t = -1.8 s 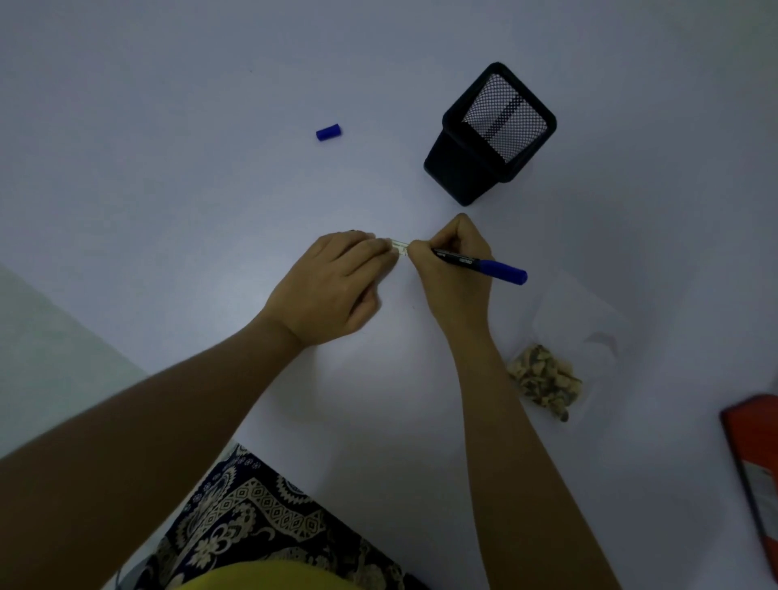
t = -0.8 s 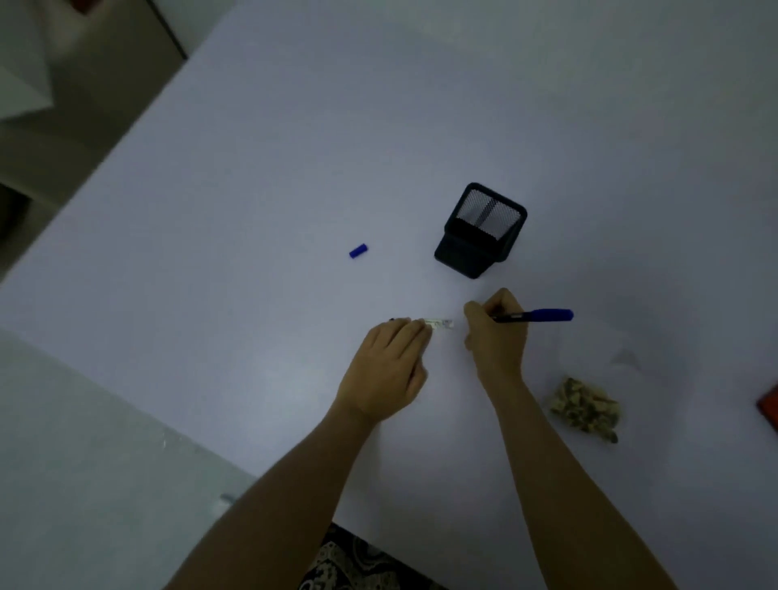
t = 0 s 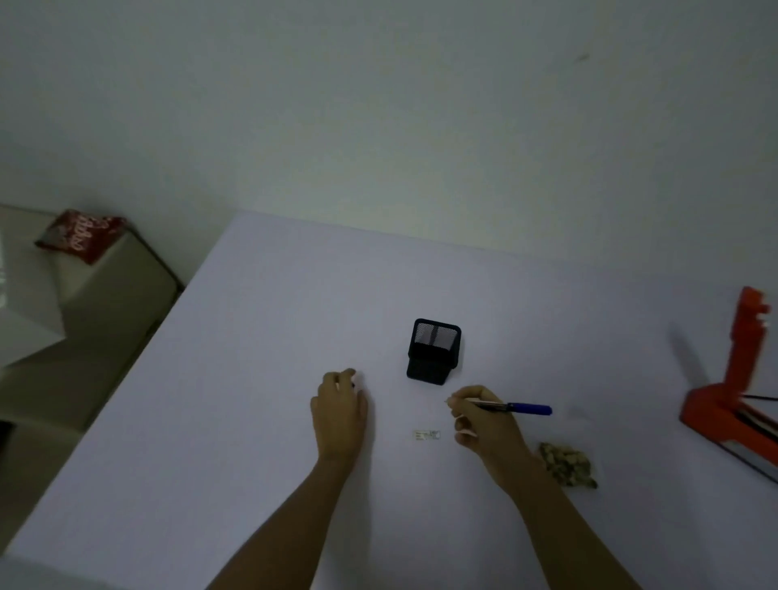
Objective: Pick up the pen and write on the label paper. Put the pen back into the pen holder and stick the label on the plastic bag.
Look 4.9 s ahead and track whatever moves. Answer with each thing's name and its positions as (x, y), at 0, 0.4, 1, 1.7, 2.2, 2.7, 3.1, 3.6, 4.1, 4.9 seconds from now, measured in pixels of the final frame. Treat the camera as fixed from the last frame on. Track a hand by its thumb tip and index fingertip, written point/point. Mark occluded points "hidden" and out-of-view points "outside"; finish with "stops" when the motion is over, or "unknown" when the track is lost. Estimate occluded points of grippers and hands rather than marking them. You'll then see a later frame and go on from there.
blue and black marker pen: (504, 406) (476, 371) (493, 304) (496, 312) (415, 340) (427, 357) (427, 357) (427, 357) (427, 357) hidden
small blue pen cap: (364, 370) (370, 359) (400, 299) (432, 319) (387, 329) (410, 351) (410, 351) (410, 351) (410, 351) hidden
small white sticker label: (427, 434) (427, 434) (427, 434) (427, 434) (427, 434) (427, 434) (421, 434) (427, 433) (428, 433) (449, 367)
left hand: (360, 394)/(353, 376) (371, 361)/(369, 364) (396, 303)/(407, 293) (424, 321)/(433, 315) (390, 327)/(389, 328) (392, 336)/(391, 320) (409, 424)/(413, 410) (415, 426)/(414, 428) (421, 432)/(425, 422) (449, 369)/(449, 361)
right hand: (446, 407)/(451, 403) (442, 363)/(426, 360) (451, 291)/(438, 295) (446, 308)/(436, 306) (469, 362)/(467, 366) (425, 432)/(433, 419) (427, 436)/(434, 427) (427, 434)/(433, 421) (433, 430)/(433, 433) (456, 365)/(446, 365)

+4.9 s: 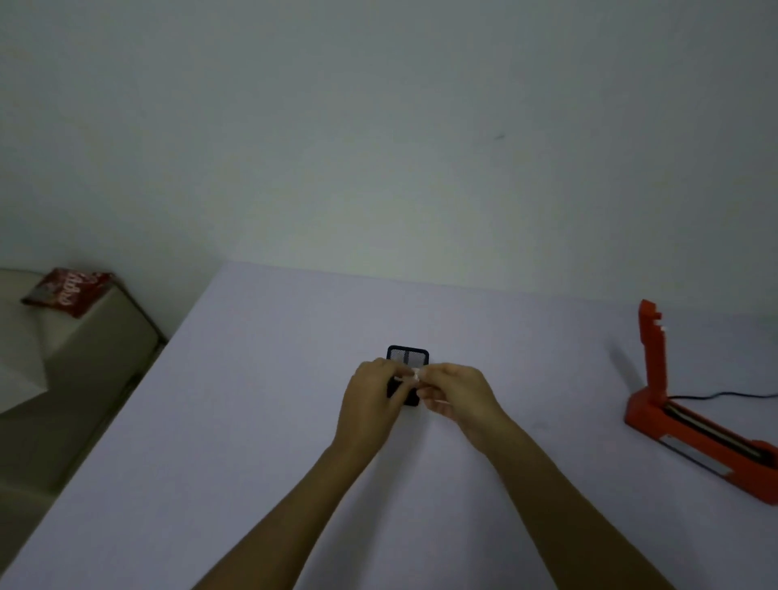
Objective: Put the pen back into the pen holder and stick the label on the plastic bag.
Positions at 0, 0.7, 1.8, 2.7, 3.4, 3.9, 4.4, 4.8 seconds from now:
small white sticker label: (413, 375) (402, 369) (392, 373) (391, 370) (387, 366) (383, 380) (367, 405) (374, 411)
white label backing strip: hidden hidden hidden hidden hidden (396, 378) (399, 455) (407, 467)
left hand: (414, 377)/(414, 372) (400, 366)/(404, 361) (392, 374)/(397, 364) (391, 370)/(397, 364) (391, 366)/(390, 364) (382, 373)/(382, 377) (363, 399)/(364, 406) (372, 402)/(371, 404)
right hand: (420, 375)/(412, 376) (412, 368)/(403, 363) (402, 372)/(395, 368) (400, 369)/(394, 367) (394, 368)/(389, 363) (399, 387)/(394, 380) (413, 467)/(408, 464) (404, 420)/(399, 425)

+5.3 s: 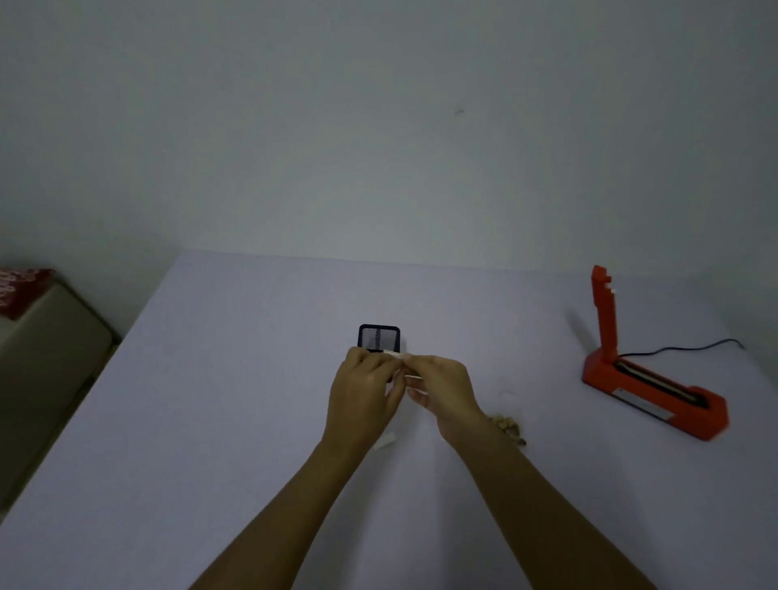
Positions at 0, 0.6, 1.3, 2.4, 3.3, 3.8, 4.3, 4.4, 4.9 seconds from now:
small white sticker label: (394, 355) (504, 365) (494, 394) stops
left hand: (402, 374)/(402, 367) (488, 364)/(487, 370) (479, 392)/(476, 397) (491, 393)/(477, 394) (478, 392)/(471, 389) (479, 391)/(471, 389) (480, 393)/(473, 391) stops
right hand: (405, 358)/(400, 364) (515, 366)/(511, 368) (503, 393)/(507, 400) (495, 396)/(507, 399) (501, 394)/(510, 388) (494, 396)/(511, 389) (502, 398)/(508, 392) stops

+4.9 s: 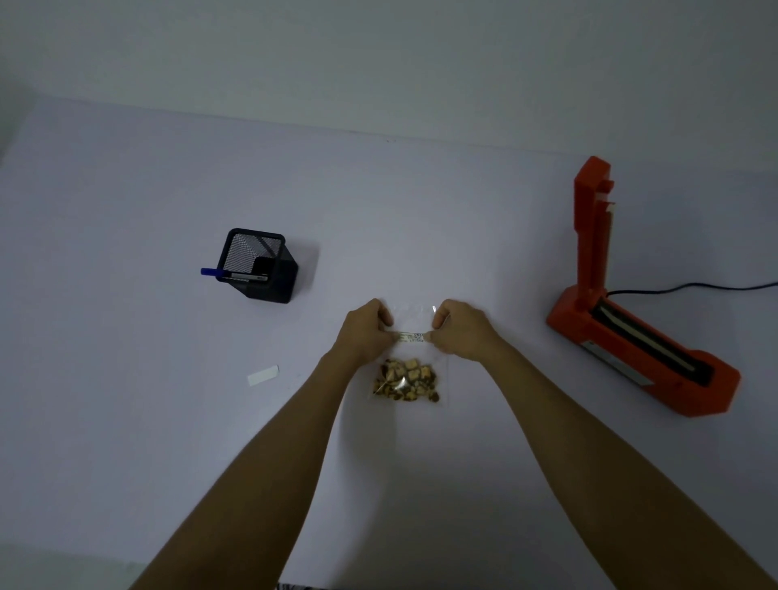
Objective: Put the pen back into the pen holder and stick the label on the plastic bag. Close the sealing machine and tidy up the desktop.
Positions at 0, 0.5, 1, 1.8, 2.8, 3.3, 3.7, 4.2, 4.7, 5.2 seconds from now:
small white sticker label: (413, 337) (410, 338) (408, 348) (407, 252) (398, 218) stops
clear plastic bag of brown pieces: (407, 367) (407, 367) (407, 374) (406, 278) (392, 243) stops
red heat sealing machine: (639, 347) (639, 347) (639, 347) (639, 347) (632, 340) (624, 342) (624, 342) (622, 340) (600, 292) (576, 231)
left hand: (396, 334)/(388, 324) (387, 335)/(388, 329) (368, 378)/(363, 360) (375, 293)/(369, 278) (469, 267)/(474, 246) (602, 293)/(592, 261) (626, 331)/(648, 311) (607, 337)/(643, 301) (577, 303)/(588, 253) (552, 233)/(560, 189)
right hand: (425, 337)/(437, 328) (425, 335)/(428, 333) (425, 404)/(453, 369) (419, 305)/(440, 281) (647, 373)/(682, 350) (708, 414)/(741, 373) (717, 421)/(734, 377) (717, 415)/(741, 368) (696, 343)/(714, 296) (665, 266)/(674, 220)

